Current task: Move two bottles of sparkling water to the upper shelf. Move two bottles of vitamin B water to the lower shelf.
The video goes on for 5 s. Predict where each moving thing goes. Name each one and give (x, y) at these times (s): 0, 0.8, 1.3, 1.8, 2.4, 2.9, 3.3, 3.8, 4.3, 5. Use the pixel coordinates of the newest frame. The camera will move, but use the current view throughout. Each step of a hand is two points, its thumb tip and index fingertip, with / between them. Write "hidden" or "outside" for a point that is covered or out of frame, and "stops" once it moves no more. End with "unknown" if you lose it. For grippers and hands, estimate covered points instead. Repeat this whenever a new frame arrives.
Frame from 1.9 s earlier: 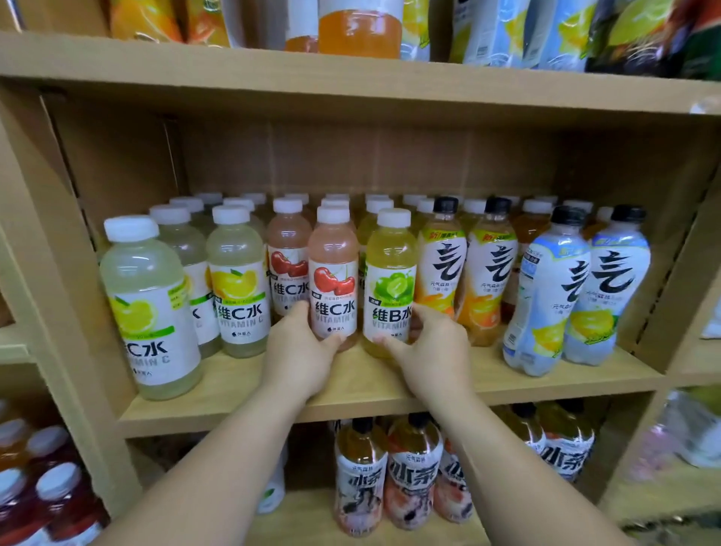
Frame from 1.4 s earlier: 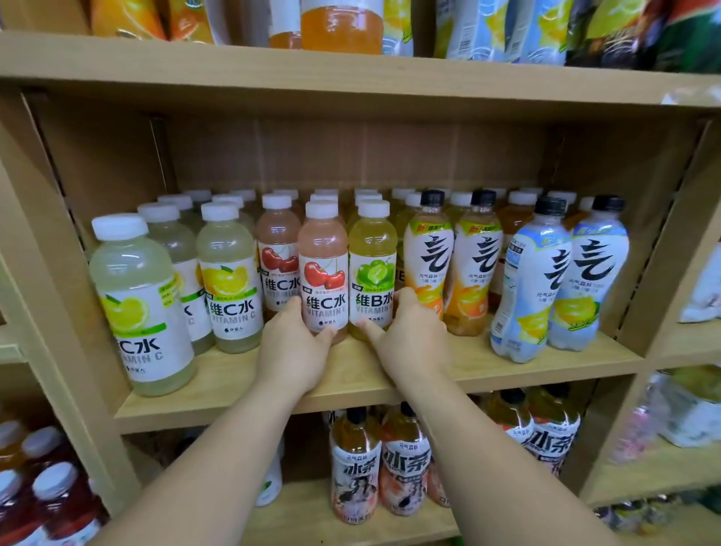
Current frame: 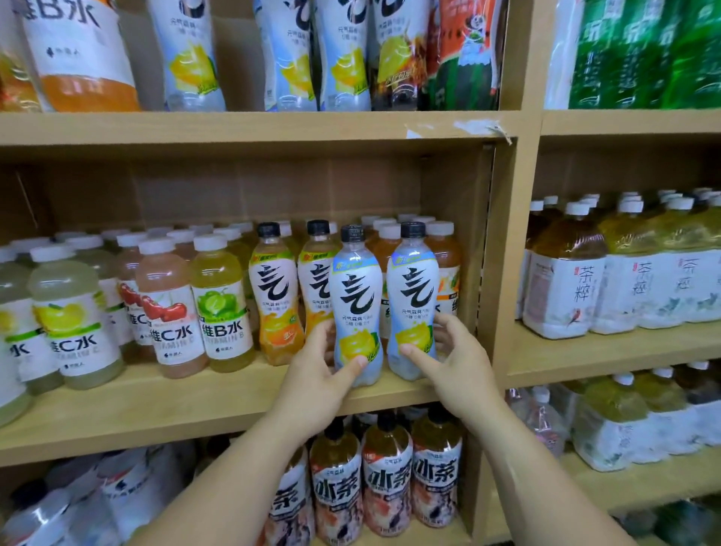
pale blue lemon sparkling water bottle: (356, 306) (318, 232) outside (289, 16) stops
pale blue lemon sparkling water bottle: (412, 301) (407, 207) outside (357, 12) stops
orange vitamin B water bottle: (140, 65) (140, 65) (140, 65) (140, 65) (140, 65) (140, 65) (140, 65) (143, 58) (132, 48) (129, 113)
orange vitamin B water bottle: (79, 45) (79, 45) (79, 45) (79, 45) (79, 45) (79, 45) (79, 45) outside outside (311, 65)
left hand: (364, 357)/(349, 320) (336, 315)/(309, 256) outside (313, 61)/(301, 70) (307, 88)/(297, 73) (247, 38)/outside outside (80, 39)/(60, 32) (103, 50)/(73, 37) (37, 161)/(27, 99)
right hand: (400, 347)/(419, 318) (382, 291)/(408, 242) outside (340, 49)/(362, 56) (348, 75)/(378, 47) (360, 48)/(392, 29) outside (88, 33)/(130, 33) (154, 37)/(188, 41) (294, 159)/(306, 107)

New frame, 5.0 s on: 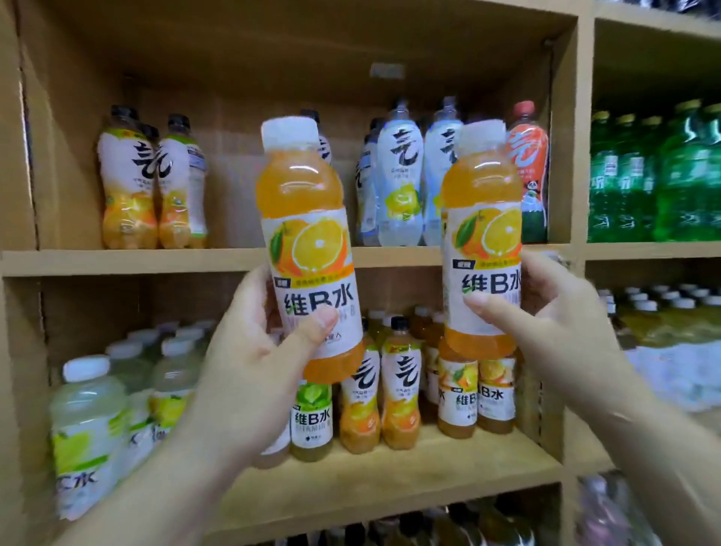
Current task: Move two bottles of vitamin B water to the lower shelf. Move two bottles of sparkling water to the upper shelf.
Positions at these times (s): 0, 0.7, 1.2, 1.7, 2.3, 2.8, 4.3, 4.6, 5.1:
orange vitamin B water bottle: (310, 250) (462, 401) (465, 395) (479, 393) (483, 391) (488, 394) stops
orange vitamin B water bottle: (482, 241) (520, 401) (505, 390) (515, 388) (519, 387) (530, 390) stops
orange sparkling water bottle with black cap: (359, 394) (359, 394) (359, 394) (359, 394) (359, 394) (359, 394) (367, 386) (364, 389) (284, 293)
orange sparkling water bottle with black cap: (401, 383) (401, 383) (401, 383) (401, 383) (401, 383) (401, 383) (413, 386) (409, 390) (347, 305)
left hand: (332, 308)/(315, 264) (473, 432)/(460, 397) (479, 434)/(457, 394) (494, 432)/(473, 394) (496, 427)/(468, 390) (448, 428)/(419, 397) (381, 417)/(354, 393) (379, 419)/(354, 393) (297, 337)/(272, 301)
right hand: (469, 298)/(473, 263) (509, 432)/(521, 396) (514, 437)/(530, 408) (525, 444)/(538, 423) (522, 422)/(558, 385) (537, 424)/(569, 381) (406, 420)/(421, 387) (405, 425)/(417, 387) (337, 348)/(357, 314)

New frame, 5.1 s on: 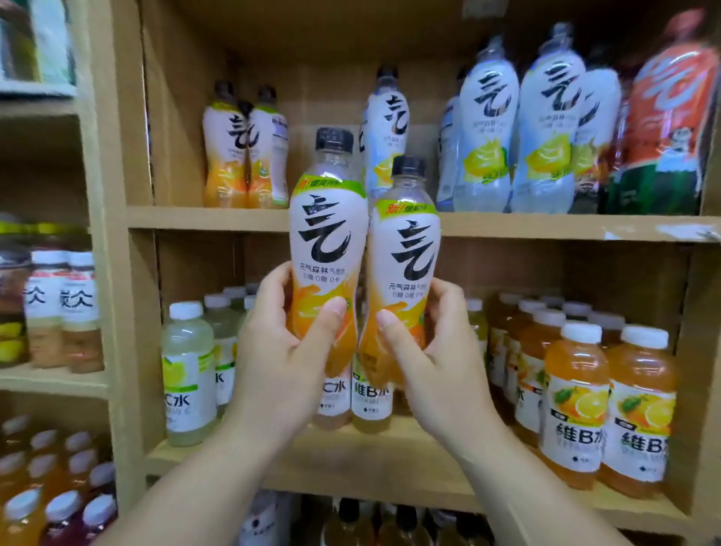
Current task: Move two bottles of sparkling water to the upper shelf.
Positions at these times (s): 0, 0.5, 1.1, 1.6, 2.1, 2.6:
orange sparkling water bottle with black cap: (327, 250) (190, 67) (208, 132) (202, 136) (197, 136) (192, 134)
orange sparkling water bottle with black cap: (400, 272) (305, 79) (261, 137) (253, 140) (248, 140) (241, 139)
left hand: (336, 296)/(316, 257) (200, 88)/(189, 83) (221, 158)/(191, 147) (197, 173)/(191, 157) (188, 176)/(185, 161) (190, 178)/(187, 171)
right hand: (383, 316)/(410, 283) (275, 100)/(310, 97) (234, 148)/(275, 150) (229, 174)/(254, 174) (228, 184)/(250, 183) (228, 181)/(267, 189)

